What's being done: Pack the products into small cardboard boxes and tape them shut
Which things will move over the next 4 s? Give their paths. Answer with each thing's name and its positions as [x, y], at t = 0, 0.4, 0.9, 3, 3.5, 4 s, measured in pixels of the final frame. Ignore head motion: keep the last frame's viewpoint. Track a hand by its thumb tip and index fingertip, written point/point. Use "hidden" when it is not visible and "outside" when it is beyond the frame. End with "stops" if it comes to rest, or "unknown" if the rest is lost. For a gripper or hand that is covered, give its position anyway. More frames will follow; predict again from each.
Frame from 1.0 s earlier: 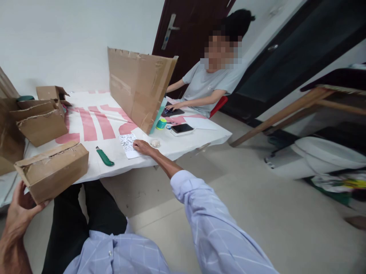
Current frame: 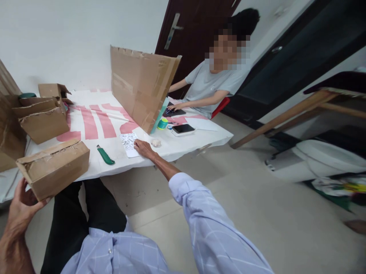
left hand: [54, 201]/[35, 172] [54, 200]/[35, 173] [53, 200]/[35, 173] [53, 188]/[41, 181] [52, 199]/[43, 196] [65, 210]/[61, 210]

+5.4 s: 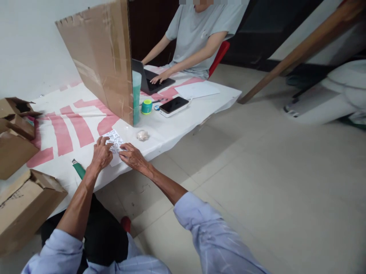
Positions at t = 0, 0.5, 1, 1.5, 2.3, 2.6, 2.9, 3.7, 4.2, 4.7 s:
small cardboard box: [27, 209] [27, 209] [44, 207] [55, 210] [48, 221] [50, 221] [52, 219] [56, 220] [60, 218] [54, 216]
green utility knife: [79, 170] [79, 170] [79, 170] [79, 170] [86, 180] [83, 179] [61, 175] outside [6, 256] [40, 191]
left hand: [108, 152]/[114, 145] outside outside outside outside outside outside outside outside outside
right hand: [120, 154]/[118, 157] [123, 156]/[121, 159] [74, 184]/[72, 182] [53, 215]/[58, 206] [86, 180]/[90, 174] [85, 184]/[87, 182] [57, 190]/[68, 183] outside outside/[11, 254] [35, 203]/[49, 192]

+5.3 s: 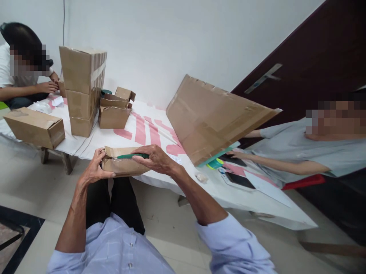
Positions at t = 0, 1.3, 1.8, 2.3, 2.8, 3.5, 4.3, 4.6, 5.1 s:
green utility knife: [133, 156] [151, 148] [136, 156] [153, 156] stops
left hand: [116, 175]/[112, 153] [117, 173]/[116, 156] [117, 175]/[115, 151] [118, 173]/[114, 149] [114, 170]/[109, 149] [117, 171]/[110, 155] stops
right hand: [133, 157]/[128, 158] [154, 150]/[150, 151] [137, 158]/[135, 157] [153, 157]/[153, 157] [141, 147]/[137, 143] [121, 159]/[121, 160] [122, 169]/[121, 173] [126, 163]/[127, 166] [121, 156]/[123, 156]

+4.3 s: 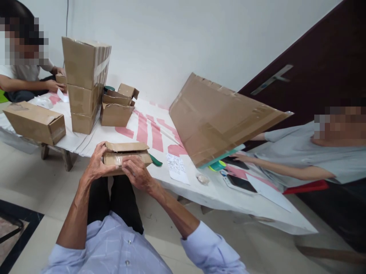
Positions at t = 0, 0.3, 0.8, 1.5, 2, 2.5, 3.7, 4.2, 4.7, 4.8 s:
small cardboard box: [125, 158] [125, 157] [121, 158] [133, 153] [139, 151] [142, 151] [140, 158] [135, 159] [130, 159] [129, 159]
left hand: [117, 166]/[113, 154] [118, 167]/[112, 153] [118, 168]/[114, 155] [117, 160]/[110, 151] [116, 156]/[111, 147] [117, 155]/[111, 146] [120, 169]/[117, 145] [118, 177]/[116, 145] [115, 171]/[112, 144] [115, 171]/[112, 144]
right hand: [123, 168]/[122, 172] [128, 162]/[129, 165] [123, 155]/[125, 155] [150, 153]/[151, 154] [209, 166]/[211, 172] [208, 171]/[209, 173] [168, 152]/[168, 151] [144, 177]/[143, 180] [136, 166]/[135, 164] [135, 165]/[132, 159]

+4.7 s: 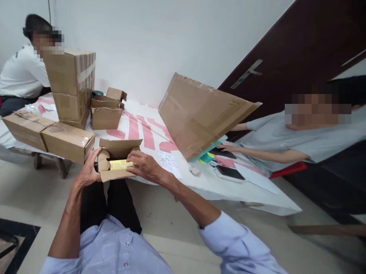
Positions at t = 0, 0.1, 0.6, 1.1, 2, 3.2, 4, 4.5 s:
small cardboard box: [119, 161] [118, 161] [117, 162] [123, 154] [131, 169] [131, 169] [131, 169] [129, 141]
yellow snack box: [120, 164] [120, 164] [118, 159] [141, 124] [124, 149] [126, 143] [131, 96] [111, 113]
left hand: [107, 174]/[102, 148] [108, 174]/[102, 148] [108, 173]/[102, 148] [113, 157]/[106, 135] [103, 146]/[98, 139] [108, 142]/[102, 140] [113, 103]/[103, 83] [99, 116]/[95, 108]
right hand: [127, 168]/[126, 165] [127, 167]/[124, 161] [125, 165]/[122, 158] [150, 128]/[147, 115] [134, 148]/[132, 135] [131, 141]/[128, 131] [136, 118]/[141, 100] [131, 152]/[130, 145]

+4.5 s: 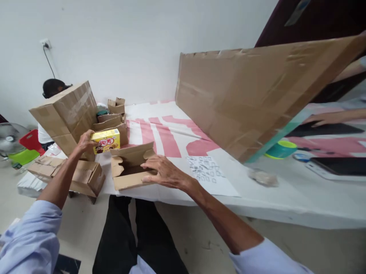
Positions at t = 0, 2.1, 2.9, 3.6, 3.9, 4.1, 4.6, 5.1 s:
small cardboard box: [133, 167] [133, 171] [113, 137] [112, 131] [109, 135] stops
yellow snack box: [106, 141] [119, 124] hidden hidden hidden hidden hidden hidden
small taped cardboard box: [88, 178] [88, 178] [88, 178] [88, 178] [88, 178] [83, 178] [120, 175] [130, 176]
left hand: [100, 145]/[96, 137] [123, 123]/[119, 123] [109, 143]/[109, 141] [107, 137]/[107, 130] [84, 175]/[93, 153] [79, 184]/[90, 161] [105, 185]/[100, 155] [110, 197]/[103, 168]
right hand: [141, 179]/[139, 169] [140, 179]/[148, 176] [140, 171]/[140, 172] [142, 173]/[142, 176] [142, 173]/[142, 177] [143, 177]/[141, 179] [149, 182]/[147, 174] [152, 174]/[152, 165]

